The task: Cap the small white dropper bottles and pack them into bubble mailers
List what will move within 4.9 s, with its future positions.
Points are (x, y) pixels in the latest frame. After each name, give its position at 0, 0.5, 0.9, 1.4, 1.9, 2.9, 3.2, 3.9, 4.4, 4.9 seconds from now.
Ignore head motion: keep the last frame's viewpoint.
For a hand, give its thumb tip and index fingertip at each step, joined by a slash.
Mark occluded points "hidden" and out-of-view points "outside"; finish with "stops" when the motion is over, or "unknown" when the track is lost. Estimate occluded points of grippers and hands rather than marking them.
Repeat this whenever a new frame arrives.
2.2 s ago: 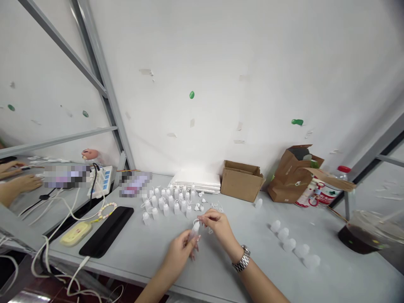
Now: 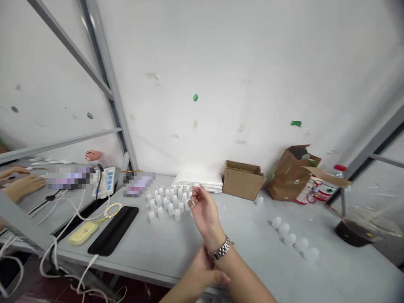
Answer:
small white dropper bottle: (311, 254) (311, 254) (311, 254) (315, 254) (228, 223) (225, 223) (225, 224) (223, 223) (226, 222) (226, 221)
left hand: (222, 272)/(219, 233) (254, 277)/(249, 249) (215, 227)/(218, 219) (216, 226)/(218, 228) (224, 228)/(221, 223) (221, 215)/(219, 217) (220, 212)/(221, 214) (219, 212)/(219, 211) (221, 213)/(223, 212) (222, 216)/(227, 212)
right hand: (201, 187)/(194, 192) (244, 210)/(237, 215) (336, 271)/(344, 261) (310, 254)/(314, 254) (236, 221)/(234, 219) (223, 226)/(222, 221) (223, 228)/(221, 223) (222, 228)/(220, 224) (226, 226)/(224, 220) (227, 227)/(224, 223)

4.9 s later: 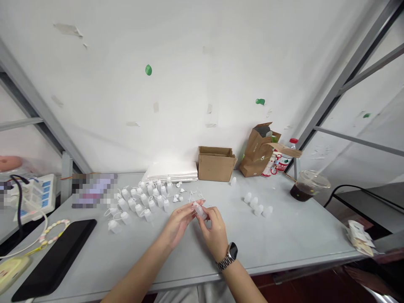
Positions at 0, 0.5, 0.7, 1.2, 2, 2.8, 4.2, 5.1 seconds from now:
small white dropper bottle: (199, 210) (198, 210) (200, 211) (199, 211) (200, 212) (194, 216) (167, 229) (173, 231)
white bottle cap with tether: (195, 205) (194, 204) (195, 205) (196, 205) (197, 205) (191, 209) (164, 222) (183, 230)
left hand: (195, 207)/(201, 201) (196, 207)/(201, 199) (197, 208)/(203, 199) (196, 208)/(202, 201) (196, 208)/(202, 203) (192, 214)/(197, 207) (168, 220)/(174, 213) (175, 227)/(165, 207)
right hand: (202, 215)/(199, 212) (198, 216)/(198, 212) (200, 216)/(200, 214) (199, 217)/(200, 217) (202, 215)/(202, 222) (196, 220)/(194, 223) (174, 233)/(172, 232) (190, 219)/(190, 229)

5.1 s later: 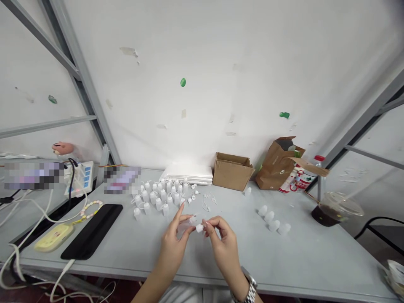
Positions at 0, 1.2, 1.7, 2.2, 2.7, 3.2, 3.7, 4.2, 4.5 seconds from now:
small white dropper bottle: (191, 226) (197, 229) (197, 228) stops
left hand: (191, 224)/(183, 204) (198, 230)/(196, 204) (193, 233)/(196, 205) (197, 230)/(198, 205) (196, 230)/(199, 206) (198, 229)/(198, 208) (203, 233)/(199, 211) (200, 234)/(205, 216) (198, 233)/(204, 214)
right hand: (208, 218)/(207, 228) (206, 229)/(202, 225) (206, 223)/(203, 232) (206, 222)/(205, 230) (208, 223)/(205, 229) (214, 218)/(212, 229) (215, 215)/(209, 216) (219, 211)/(219, 222) (216, 216)/(216, 227)

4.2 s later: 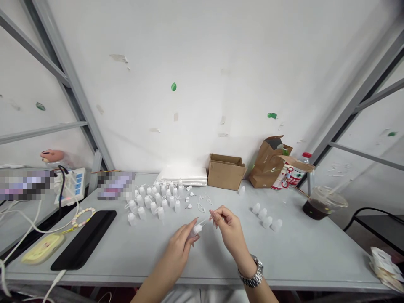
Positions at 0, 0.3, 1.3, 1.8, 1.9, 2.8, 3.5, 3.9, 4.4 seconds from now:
small white dropper bottle: (194, 231) (195, 230) (196, 229) (195, 234) (195, 237) (144, 225) stops
small white dropper bottle: (132, 219) (132, 219) (132, 219) (132, 219) (132, 219) (132, 219) (132, 219) (124, 220) (118, 216)
white bottle cap with tether: (198, 228) (199, 227) (200, 226) (197, 231) (195, 233) (144, 221) stops
left hand: (194, 235)/(199, 217) (192, 234)/(198, 215) (191, 235)/(199, 216) (193, 241)/(200, 225) (195, 242)/(200, 230) (146, 226)/(145, 223) (148, 226)/(144, 223) (127, 217)/(115, 224) (118, 220)/(116, 219)
right hand: (212, 211)/(213, 222) (209, 216)/(209, 226) (208, 217)/(207, 228) (205, 222)/(202, 231) (202, 222)/(198, 230) (196, 223)/(194, 224) (202, 218)/(201, 221) (200, 221)/(199, 225) (203, 224)/(202, 229)

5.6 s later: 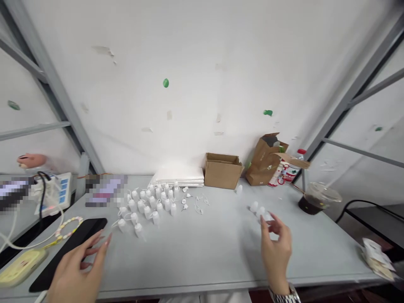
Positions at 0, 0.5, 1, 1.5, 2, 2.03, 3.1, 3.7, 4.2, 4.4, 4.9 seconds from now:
small white dropper bottle: (266, 216) (269, 221) (252, 231) (240, 229) (205, 238) stops
white bottle cap with tether: hidden hidden hidden (199, 209) (194, 220) (194, 221) (202, 231) (205, 231) (205, 229) (202, 231) (203, 231)
left hand: (106, 242)/(100, 235) (186, 247)/(186, 240) (201, 217)/(198, 211) (199, 214)/(202, 211) (196, 218)/(195, 217) (195, 219)/(195, 218) (202, 232)/(201, 228) (204, 233)/(207, 227) (203, 230)/(205, 227) (206, 233)/(209, 227) (205, 233)/(209, 224)
right hand: (262, 220)/(267, 212) (269, 217)/(272, 217) (256, 227)/(255, 228) (241, 231)/(240, 224) (204, 243)/(202, 236) (204, 243)/(202, 237) (203, 243)/(202, 240) (207, 243)/(208, 241) (207, 244)/(201, 238) (205, 245)/(201, 238) (204, 247)/(202, 240)

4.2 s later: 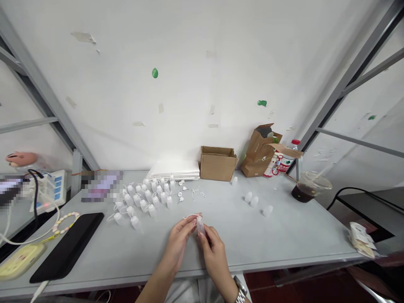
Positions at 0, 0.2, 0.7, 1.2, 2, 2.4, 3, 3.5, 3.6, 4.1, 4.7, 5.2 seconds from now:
left hand: (197, 220)/(200, 217) (199, 222)/(203, 217) (198, 223)/(203, 214) (201, 222)/(206, 218) (199, 225)/(206, 218) (198, 225)/(206, 219) (202, 232)/(208, 222) (198, 223)/(207, 218) (199, 223)/(207, 218) (202, 228)/(206, 217) (198, 227)/(207, 219) (197, 227)/(207, 219)
right hand: (201, 232)/(195, 227) (199, 234)/(195, 227) (199, 235)/(197, 229) (200, 235)/(198, 229) (200, 235)/(199, 232) (204, 233)/(200, 238) (209, 235)/(200, 238) (203, 234)/(198, 236) (203, 234)/(198, 236) (202, 235)/(196, 231) (203, 235)/(197, 237) (204, 235)/(199, 245)

